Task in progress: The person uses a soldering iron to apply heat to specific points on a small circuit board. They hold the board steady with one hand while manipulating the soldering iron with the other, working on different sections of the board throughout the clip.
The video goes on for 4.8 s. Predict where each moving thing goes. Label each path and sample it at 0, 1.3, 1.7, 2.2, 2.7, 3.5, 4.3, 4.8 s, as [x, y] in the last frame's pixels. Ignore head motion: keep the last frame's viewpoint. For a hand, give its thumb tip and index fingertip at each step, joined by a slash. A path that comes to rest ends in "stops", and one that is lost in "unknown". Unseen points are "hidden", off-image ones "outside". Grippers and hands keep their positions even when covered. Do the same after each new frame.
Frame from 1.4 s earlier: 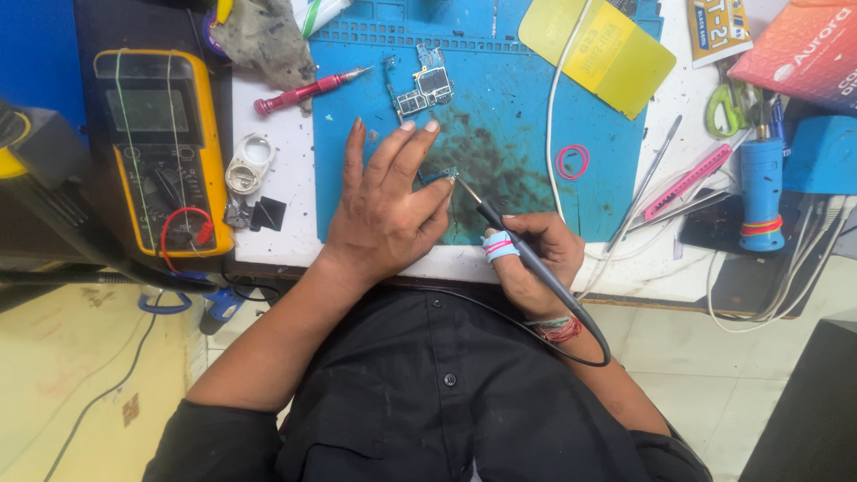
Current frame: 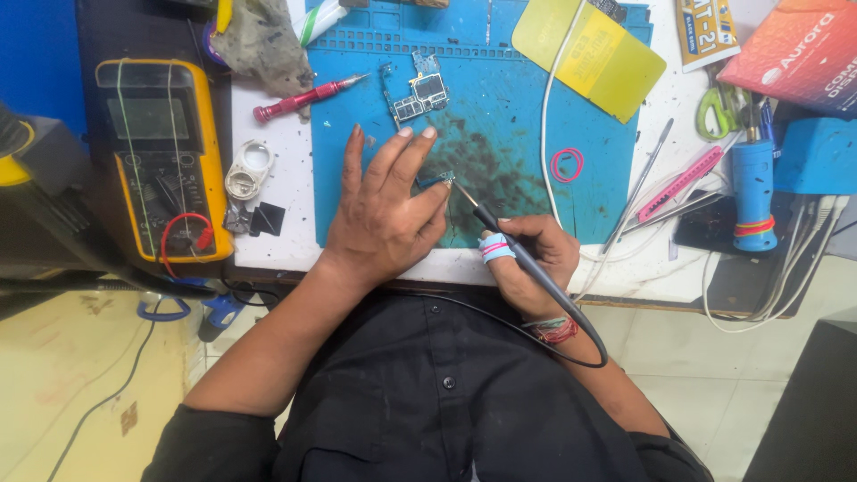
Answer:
black soldering iron: [520, 252] [520, 253] [521, 251] [519, 251] [519, 251] [536, 244] [526, 248] [506, 253]
small phone circuit board: [416, 96] [416, 96] [418, 96] [417, 96] [417, 94] [431, 109] [506, 156] [506, 159]
left hand: [443, 205]/[440, 192] [445, 205]/[440, 193] [446, 204]/[441, 192] [447, 203]/[440, 193] [446, 202]/[439, 192] [436, 215]/[447, 184] [429, 204]/[417, 177] [429, 205]/[421, 189]
right hand: [492, 236]/[505, 226] [493, 238]/[507, 229] [492, 236]/[506, 226] [491, 235]/[505, 226] [492, 236]/[504, 225] [519, 232]/[533, 220] [501, 234]/[514, 223] [474, 240]/[489, 229]

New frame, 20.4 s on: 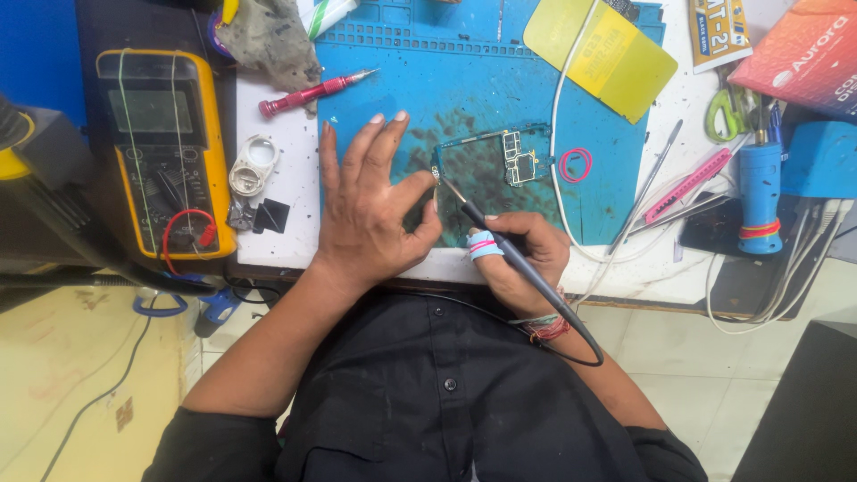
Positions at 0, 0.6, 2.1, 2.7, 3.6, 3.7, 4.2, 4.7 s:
black soldering iron: [508, 249] [508, 250] [508, 248] [508, 249] [533, 247] [534, 247] [518, 249] [514, 245]
small phone circuit board: [516, 155] [516, 155] [516, 156] [516, 156] [513, 155] [515, 158] [468, 247] [465, 245]
right hand: [477, 233]/[492, 221] [477, 235]/[493, 223] [477, 235]/[492, 223] [477, 233]/[492, 222] [507, 231]/[526, 216] [510, 232]/[529, 217] [493, 234]/[509, 220] [484, 230]/[497, 214]

